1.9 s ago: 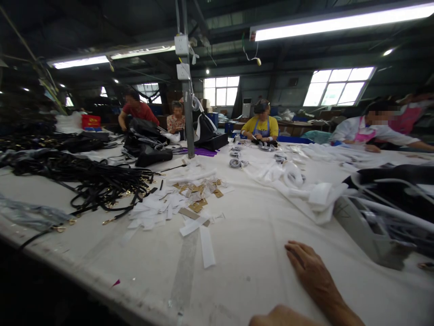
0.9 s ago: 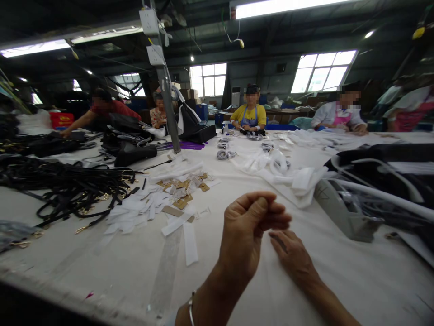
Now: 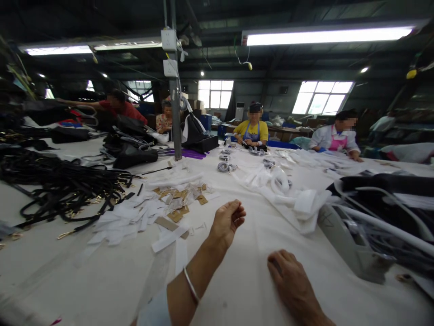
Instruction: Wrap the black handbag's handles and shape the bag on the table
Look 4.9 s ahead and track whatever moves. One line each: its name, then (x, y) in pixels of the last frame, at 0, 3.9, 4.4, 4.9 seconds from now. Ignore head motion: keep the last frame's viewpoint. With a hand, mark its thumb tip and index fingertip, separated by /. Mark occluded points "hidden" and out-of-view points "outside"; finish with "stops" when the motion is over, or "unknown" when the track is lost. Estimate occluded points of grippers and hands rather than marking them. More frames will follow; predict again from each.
black handbag: (204, 142) (208, 146) (230, 138) (256, 216)
left hand: (238, 200)/(238, 204) (201, 148)/(200, 147) (214, 157)/(217, 158) (224, 225)/(231, 226)
right hand: (270, 259)/(268, 260) (203, 190)/(202, 186) unknown

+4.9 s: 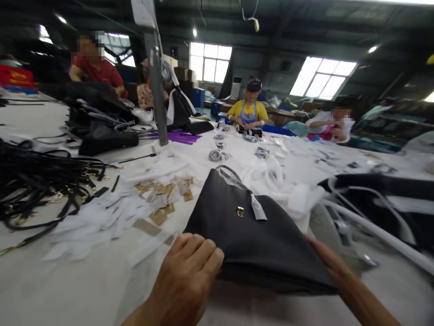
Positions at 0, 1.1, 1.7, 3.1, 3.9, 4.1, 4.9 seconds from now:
black handbag: (252, 235) outside outside outside outside stops
brown tag in clear plastic: hidden hidden hidden hidden (202, 295) (222, 317) outside
left hand: (213, 258)/(222, 258) outside outside (167, 208)/(164, 211) (211, 245)/(208, 225) (223, 263)/(220, 244) (281, 319)/(264, 279)
right hand: (311, 232)/(305, 234) outside (215, 304)/(212, 305) (219, 256)/(218, 261) (208, 268)/(212, 240) (220, 291)/(226, 278) outside/(269, 321)

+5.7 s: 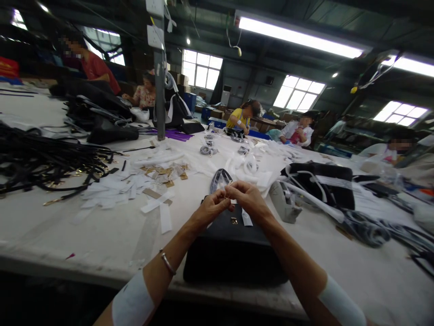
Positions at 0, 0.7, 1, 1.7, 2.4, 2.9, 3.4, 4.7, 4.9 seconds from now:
black handbag: (235, 246) (228, 246) (226, 243) (223, 236) (225, 232) (225, 232) (225, 232) (221, 227) (223, 229)
brown tag in clear plastic: (231, 206) (227, 211) (224, 203) (225, 201) (219, 195) (215, 190) hidden (203, 180) (209, 192)
left hand: (231, 200)/(232, 201) (206, 194)/(208, 196) (211, 195)/(212, 200) (214, 195)/(219, 195) (211, 186)/(210, 191) (211, 186)/(211, 190) (212, 187)/(212, 190) (201, 176)/(201, 181) (209, 182)/(208, 188)
right hand: (228, 186)/(229, 193) (219, 190)/(220, 190) (217, 197)/(218, 196) (217, 195)/(219, 199) (219, 190)/(218, 190) (216, 187)/(214, 193) (212, 196)/(216, 203) (216, 191)/(216, 194) (222, 187)/(221, 188)

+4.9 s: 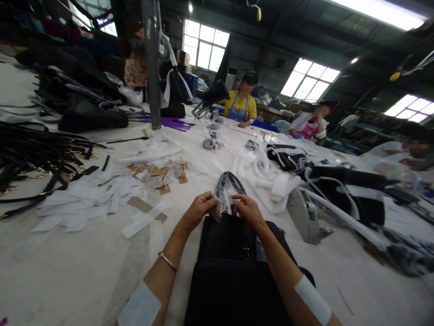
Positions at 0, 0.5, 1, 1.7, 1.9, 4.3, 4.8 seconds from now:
black handbag: (241, 276) (258, 293) (253, 298) (248, 293) (248, 291) (250, 287) (248, 285)
brown tag in clear plastic: (217, 210) (211, 222) (207, 218) (202, 211) stops
left hand: (218, 198)/(216, 204) (223, 208)/(219, 216) (242, 247)/(234, 242) (236, 258)/(221, 261) (234, 259)/(221, 260) (220, 234)/(214, 237) (216, 232)/(214, 231)
right hand: (234, 200)/(231, 199) (311, 296)/(297, 276) (267, 259)/(275, 273) (269, 257)/(271, 267) (269, 259)/(272, 270) (279, 238)/(281, 251) (281, 247)/(281, 247)

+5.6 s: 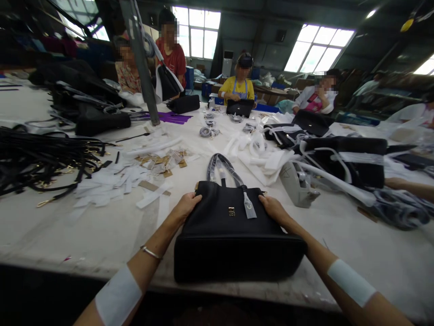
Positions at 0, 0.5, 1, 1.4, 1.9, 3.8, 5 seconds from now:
black handbag: (235, 232) (230, 233) (230, 236) (229, 236) (229, 235) (241, 225) (215, 240)
left hand: (204, 195)/(205, 200) (196, 202)/(193, 195) (197, 210)/(200, 219) (185, 206)/(194, 215) (195, 218)/(189, 220) (241, 237)/(232, 228) (223, 231)/(217, 223)
right hand: (259, 197)/(260, 204) (255, 203)/(259, 192) (265, 204)/(262, 205) (271, 235)/(270, 230) (269, 225)/(271, 224) unknown

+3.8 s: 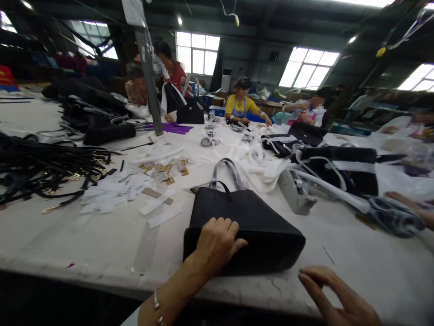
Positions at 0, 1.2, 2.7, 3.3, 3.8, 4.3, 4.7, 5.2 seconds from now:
black handbag: (243, 228) (218, 245) (220, 221) stops
white foam sleeve: hidden hidden (237, 184) (219, 196) (227, 195) (229, 202) (226, 201) (233, 197)
left hand: (243, 241)/(234, 233) (226, 237)/(220, 229) (236, 199)/(236, 201) (218, 175)/(222, 180) (229, 183)/(233, 191) (237, 191)/(239, 198) (232, 186)/(235, 192) (239, 195)/(239, 197)

